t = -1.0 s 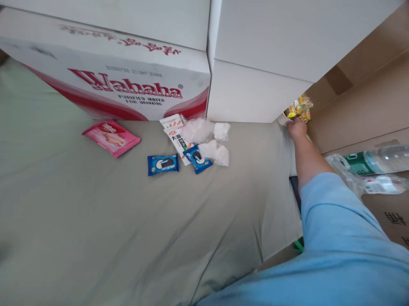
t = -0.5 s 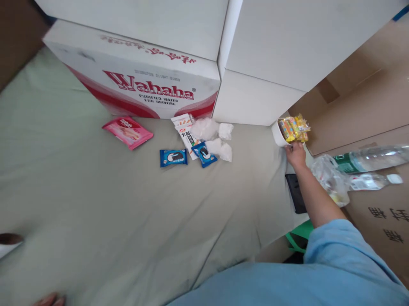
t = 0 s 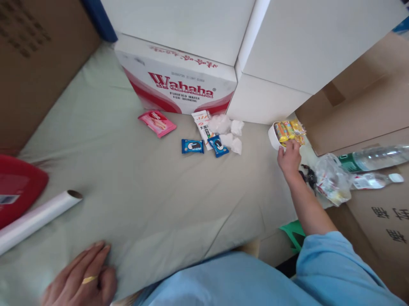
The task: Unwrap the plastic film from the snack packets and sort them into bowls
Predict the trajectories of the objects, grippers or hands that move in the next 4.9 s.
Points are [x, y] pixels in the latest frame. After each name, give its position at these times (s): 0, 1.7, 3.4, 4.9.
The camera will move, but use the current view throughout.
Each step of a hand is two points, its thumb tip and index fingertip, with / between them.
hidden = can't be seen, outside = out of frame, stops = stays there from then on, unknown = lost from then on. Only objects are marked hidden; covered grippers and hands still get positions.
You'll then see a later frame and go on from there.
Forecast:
white bowl of yellow snack packets: [286, 134] [276, 135] stops
clear plastic film sheet: [227, 139] [227, 139] [219, 179] [209, 198]
left hand: [107, 271]/[108, 249] [209, 183]/[214, 184] [199, 180]/[199, 178] [165, 183]/[170, 190]
right hand: [278, 148]/[279, 144] [261, 152]/[262, 144] [233, 173]/[228, 166] [251, 205]/[254, 207]

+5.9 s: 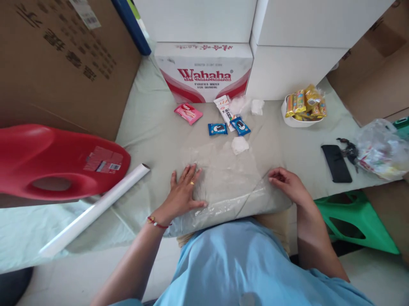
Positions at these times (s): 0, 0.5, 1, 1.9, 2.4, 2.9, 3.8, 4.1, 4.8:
pair of blue cookie packets: [229, 128] [229, 128] [226, 129] [247, 131] [219, 175] [220, 166] [218, 178] stops
clear plastic film sheet: [227, 180] [219, 183] [222, 182] [225, 178] [226, 186] [224, 185] [219, 186] [220, 185] [219, 181]
left hand: [205, 202]/[202, 170] [202, 186]/[203, 170] [202, 187]/[203, 171] [202, 186]/[203, 172] [203, 186]/[203, 172] [202, 186]/[203, 172] [202, 186]/[202, 172] [200, 186]/[199, 171] [200, 223]/[203, 210]
right hand: [269, 179]/[271, 176] [229, 176]/[227, 179] [218, 137]/[216, 129] [244, 136]/[246, 131] [220, 166]/[218, 160] [226, 173]/[218, 162] [223, 183]/[214, 171] [225, 187]/[215, 170] [252, 199]/[247, 194]

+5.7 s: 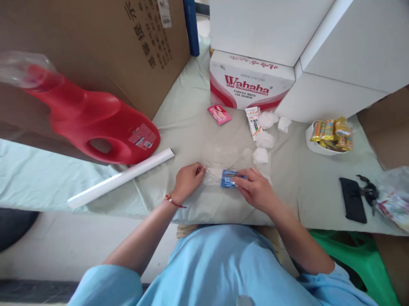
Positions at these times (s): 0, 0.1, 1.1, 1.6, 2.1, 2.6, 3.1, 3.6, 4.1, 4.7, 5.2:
pair of blue cookie packets: [230, 179] [228, 179] [237, 180] [226, 177] [226, 179] [236, 178] [236, 177] [231, 169] [226, 167] [245, 180] [348, 147]
clear plastic film sheet: [227, 173] [226, 172] [233, 174] [226, 178] [228, 180] [237, 178] [238, 179] [231, 169] [226, 167] [246, 178] [348, 147]
left hand: [204, 167]/[203, 171] [195, 165]/[194, 160] [233, 183]/[237, 179] [213, 177]/[212, 171] [214, 177]/[211, 175] [234, 195]/[241, 178] [234, 193]/[239, 178] [220, 197]/[229, 192] [212, 186]/[218, 188] [247, 183]/[247, 181] [228, 185]/[229, 183]
right hand: [241, 181]/[234, 179] [233, 181]/[227, 179] [237, 161]/[234, 161] [232, 185]/[223, 184] [230, 192]/[224, 182] [248, 181]/[243, 176] [250, 181]/[251, 183] [224, 178]/[224, 171] [225, 173]/[224, 163] [246, 182]/[247, 175] [354, 147]/[361, 147]

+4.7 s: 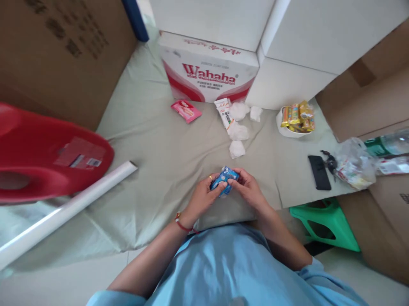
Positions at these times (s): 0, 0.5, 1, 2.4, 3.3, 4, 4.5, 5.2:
pair of blue cookie packets: [224, 180] [312, 129] [299, 124] stops
clear plastic film sheet: [224, 180] [312, 129] [299, 124] stops
clear plastic film sheet: [238, 131] [238, 131] [238, 131] [235, 122] [218, 155] [224, 148] [226, 156] [213, 148]
left hand: [227, 182]/[228, 179] [209, 187]/[209, 185] [210, 188]/[213, 186] [220, 159]/[217, 151] [207, 152]/[208, 162] [215, 161]/[207, 146] [224, 170]/[220, 156] [191, 144]/[188, 148]
right hand: [227, 181]/[227, 172] [316, 127]/[322, 127] [305, 127]/[307, 126] [232, 132]/[233, 133] [222, 155]/[227, 148] [237, 151]/[240, 153] [234, 150]/[239, 156] [234, 158]/[236, 162]

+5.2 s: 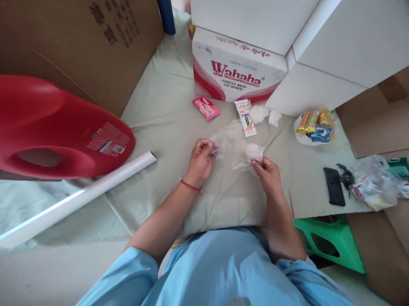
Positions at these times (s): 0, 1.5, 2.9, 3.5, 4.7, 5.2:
clear plastic film sheet: [233, 149] [249, 166] [237, 173] [265, 196] [234, 177] [227, 178]
crumpled white plastic film ball: [254, 152] [254, 152] [254, 152] [250, 158] [276, 120] [276, 120]
left hand: [214, 143]/[209, 146] [213, 149]/[206, 145] [186, 190]/[188, 188] [273, 191]/[266, 173] [211, 157]/[213, 161] [191, 166]/[189, 145]
right hand: [252, 162]/[253, 165] [265, 179]/[263, 181] [267, 147]/[267, 146] [252, 153]/[253, 152] [258, 146]/[253, 143] [248, 192]/[245, 175]

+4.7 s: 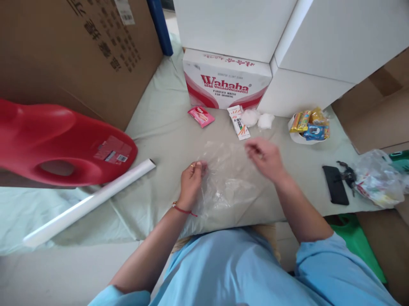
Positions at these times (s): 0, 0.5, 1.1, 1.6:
left hand: [203, 161]/[207, 165] [185, 171]/[182, 151] [190, 186]/[198, 177] [207, 177]/[206, 162]
right hand: [246, 147]/[242, 145] [243, 193]/[239, 177] [279, 182]/[274, 178] [249, 191]/[248, 176]

